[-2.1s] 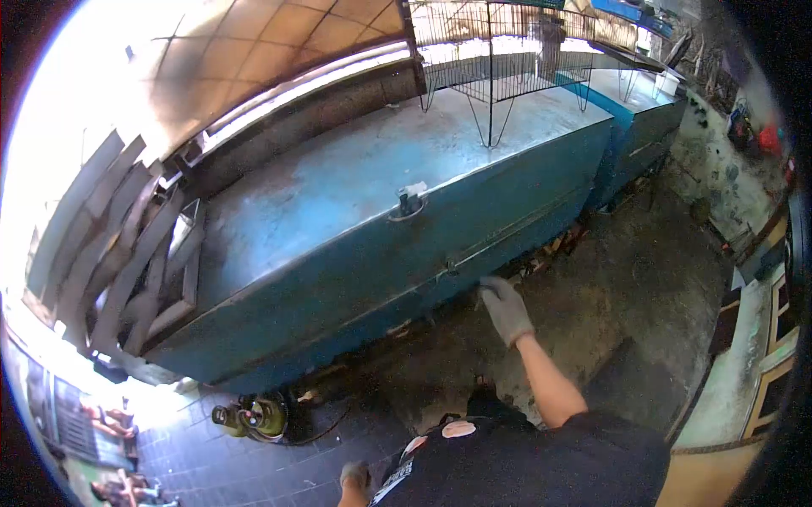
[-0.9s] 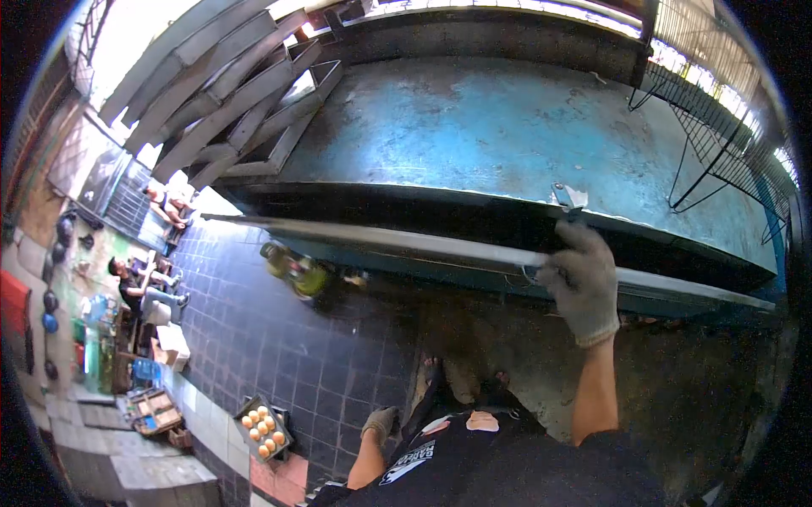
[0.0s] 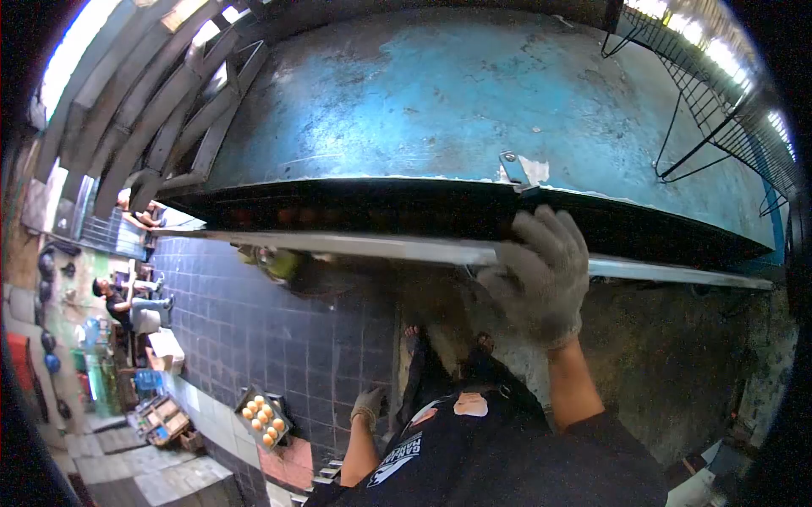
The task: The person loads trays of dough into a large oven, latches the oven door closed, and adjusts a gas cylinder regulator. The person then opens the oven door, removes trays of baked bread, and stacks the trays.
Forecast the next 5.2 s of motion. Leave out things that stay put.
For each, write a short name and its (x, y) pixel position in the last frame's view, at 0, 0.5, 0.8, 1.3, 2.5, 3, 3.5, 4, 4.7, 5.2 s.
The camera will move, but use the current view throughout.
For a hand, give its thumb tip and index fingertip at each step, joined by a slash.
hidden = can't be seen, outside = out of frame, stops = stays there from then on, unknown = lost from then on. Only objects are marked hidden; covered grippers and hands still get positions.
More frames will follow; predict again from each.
blue metal oven door: (438, 251) (475, 218) (472, 216) (414, 220) (413, 289) (492, 302) stops
metal tray of baked buns: hidden hidden hidden hidden (267, 194) (249, 257) (242, 258) stops
metal tray of baked buns: hidden hidden hidden hidden (398, 193) (384, 272) stops
metal tray of baked buns, one misshapen: hidden hidden hidden hidden (566, 220) (566, 220) (566, 220) (565, 214) (567, 292) (567, 288)
metal tray of nine golden buns: hidden hidden hidden hidden (684, 241) (684, 241) (684, 241) (689, 239) (688, 304) (685, 311)
left hand: (384, 389)/(388, 393) (401, 391)/(402, 393) (406, 391)/(409, 397) (343, 358)/(341, 351) (312, 215)/(312, 207) (288, 352)/(288, 345) (299, 367)/(288, 339) (373, 435)/(354, 411) (346, 472)/(330, 458) (267, 399)/(264, 379)
right hand: (490, 277)/(506, 248) (500, 184)/(515, 156) (494, 179)/(498, 167) (499, 215)/(504, 197) (446, 378)/(468, 340) (436, 373)/(464, 354) (621, 251)/(639, 235) (632, 236)/(639, 222) (621, 380)/(634, 375) (536, 415)/(557, 398)

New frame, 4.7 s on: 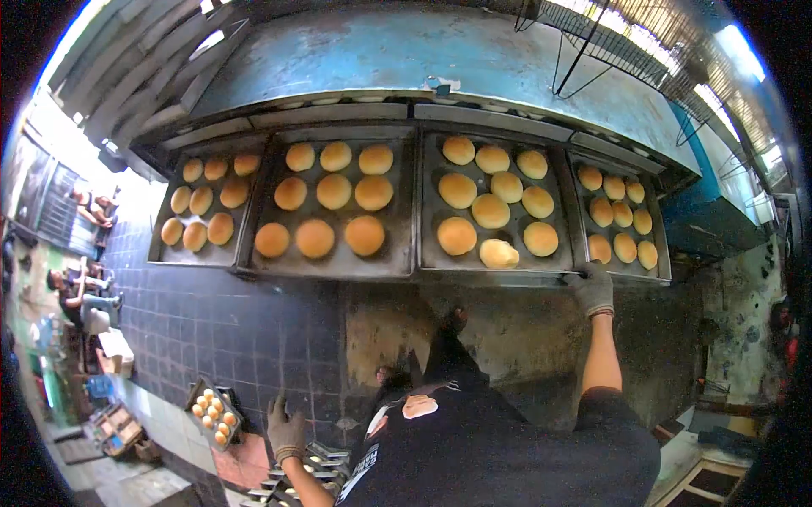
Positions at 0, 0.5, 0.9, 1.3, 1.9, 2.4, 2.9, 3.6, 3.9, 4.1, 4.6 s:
metal tray of baked buns: (203, 203) (203, 203) (200, 202) (193, 215) (180, 260) (192, 296) (171, 296) (171, 296) (171, 296) hidden hidden
metal tray of baked buns: (334, 196) (334, 196) (330, 194) (310, 217) (239, 255) (221, 239) stops
metal tray of baked buns, one misshapen: (497, 203) (498, 205) (498, 205) (498, 205) (498, 205) (498, 205) (498, 205) (484, 233) (420, 268) (351, 263) (241, 228)
left hand: (298, 411)/(280, 397) (216, 320)/(215, 304) (214, 244)/(228, 240) (209, 277)/(215, 273) (172, 334)/(168, 312) (180, 293)/(185, 269) (162, 310)/(145, 298) (177, 334)/(161, 326) (147, 290)/(136, 266) (142, 273)/(164, 245) (142, 303)/(146, 265)
right hand: (567, 277)/(578, 273) (489, 313)/(506, 301) (336, 257)/(326, 254) (313, 287)/(309, 283) (269, 348)/(275, 329) (271, 265)/(270, 269) (310, 271)/(324, 285) (439, 314)/(432, 310) (382, 407)/(383, 390) (341, 427)/(347, 410) (277, 294)/(294, 282)

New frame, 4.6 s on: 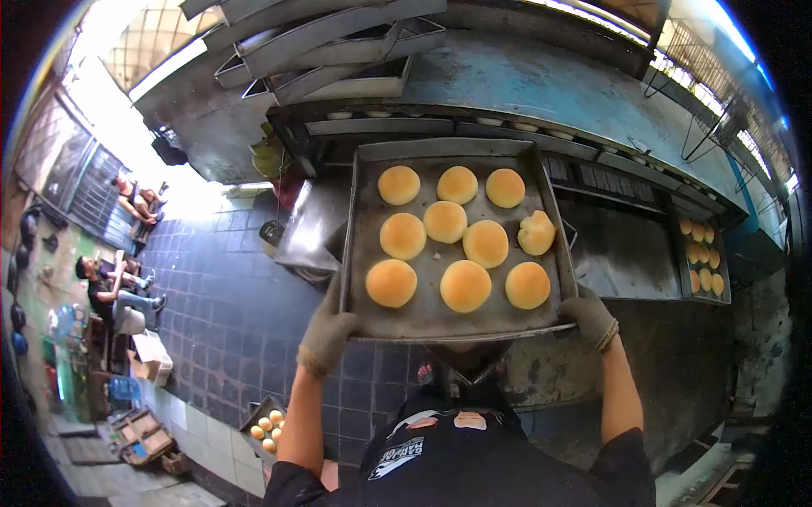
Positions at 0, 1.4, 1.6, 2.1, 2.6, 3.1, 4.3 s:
metal tray of baked buns, one misshapen: (459, 238) (424, 240) (424, 240) (424, 240) (424, 240) (424, 240) hidden
metal tray of nine golden buns: (703, 257) (705, 260) (696, 278) (627, 287) (469, 285) (482, 231) (450, 242)
left hand: (357, 322)/(351, 269) (433, 360)/(370, 351) (395, 354)/(340, 337) (476, 367)/(453, 310) (401, 459)/(337, 391) (445, 379)/(381, 339) (336, 303)/(336, 295)
right hand: (564, 305)/(559, 295) (685, 304)/(679, 307) (673, 331)/(670, 326) (628, 431)/(623, 425) (588, 267)/(577, 262) (574, 192)/(556, 206) (571, 266)/(555, 267)

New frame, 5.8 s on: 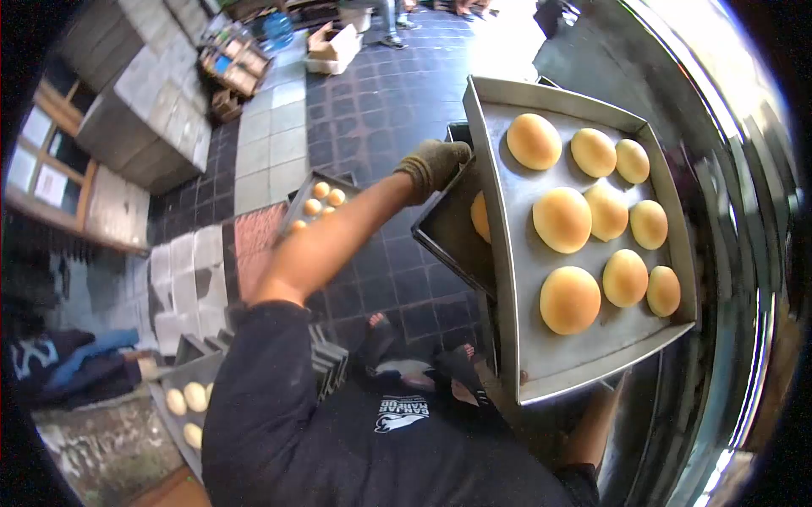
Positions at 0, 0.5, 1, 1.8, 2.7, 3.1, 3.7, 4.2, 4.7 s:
metal tray of nine golden buns: (590, 228) (509, 240) (400, 244) (382, 244) (368, 229) stops
left hand: (477, 168)/(478, 170) (382, 246)/(380, 239) (311, 262)/(319, 260) (316, 270)/(317, 269) (342, 468)/(304, 448) outside outside (294, 502)/(251, 495) (334, 318)/(332, 316)
right hand: (618, 326)/(607, 318) (570, 262)/(556, 262) (464, 245)/(458, 250) (454, 244)/(449, 248) (506, 299)/(502, 298) (506, 379)/(508, 380) (508, 373)/(503, 367) (536, 355)/(532, 357) (487, 243)/(484, 246)

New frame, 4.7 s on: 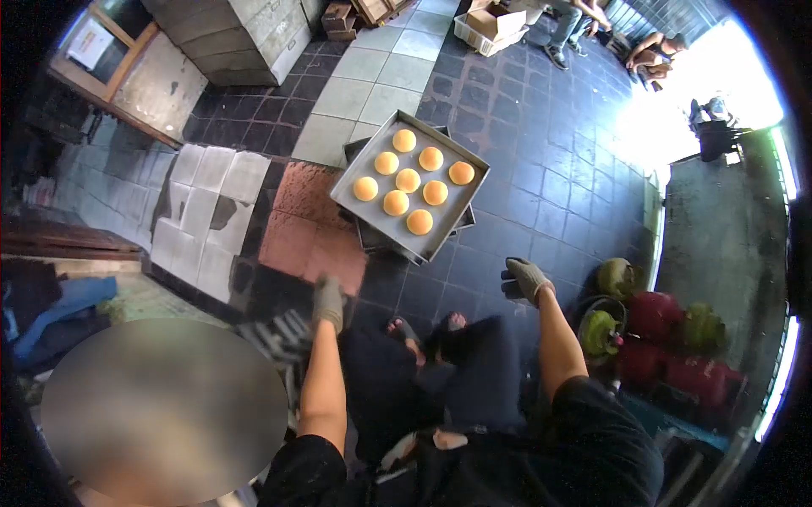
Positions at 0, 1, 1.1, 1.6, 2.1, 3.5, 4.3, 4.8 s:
left hand: (336, 276)/(336, 273) (368, 242)/(362, 233) (365, 245)/(354, 234) (337, 217)/(339, 214) (334, 202)/(336, 200) (356, 209)/(355, 208) (355, 331)/(352, 337) (408, 292)/(404, 285)
right hand: (509, 263)/(504, 264) (455, 234)/(451, 225) (456, 236)/(453, 227) (472, 192)/(467, 188) (464, 193)/(464, 192) (470, 183)/(466, 184) (527, 334)/(531, 336) (509, 426)/(513, 430)

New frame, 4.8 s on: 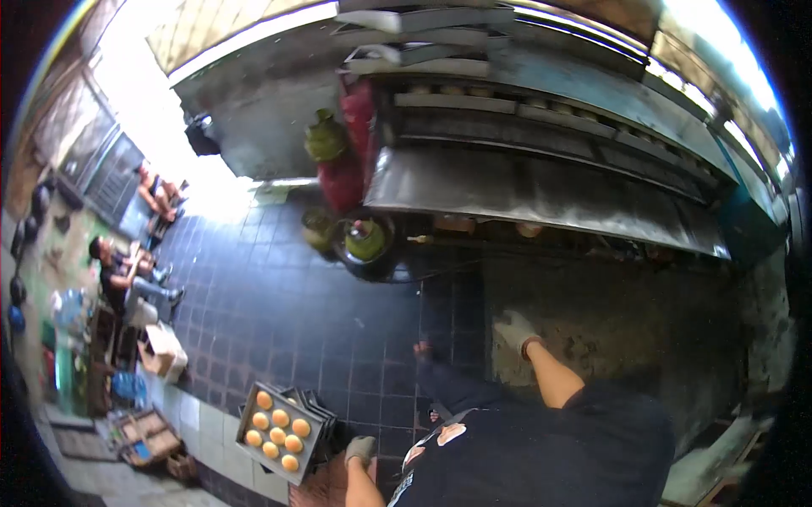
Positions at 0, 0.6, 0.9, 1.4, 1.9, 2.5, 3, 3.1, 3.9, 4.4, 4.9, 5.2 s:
blue metal oven door: (546, 193) (563, 207) (566, 216) (576, 201) (576, 177) (561, 148) stops
left hand: (376, 438)/(374, 439) (463, 302)/(462, 300) (525, 230)/(531, 235) (538, 146)/(542, 163) (550, 116)/(541, 118) (490, 355)/(482, 364) (506, 400)/(502, 407) (512, 396)/(505, 397) (515, 487)/(510, 488) (558, 451)/(552, 450) (589, 494)/(585, 491) outside
right hand: (499, 323)/(508, 308) (637, 250)/(639, 226) (633, 246)/(630, 224) (655, 182)/(659, 160) (633, 125)/(643, 114) (623, 199)/(633, 190) (596, 386)/(594, 378) (594, 385)/(593, 378) (606, 384)/(609, 384) (629, 415)/(626, 411) (653, 465)/(651, 460) (663, 470)/(659, 466)

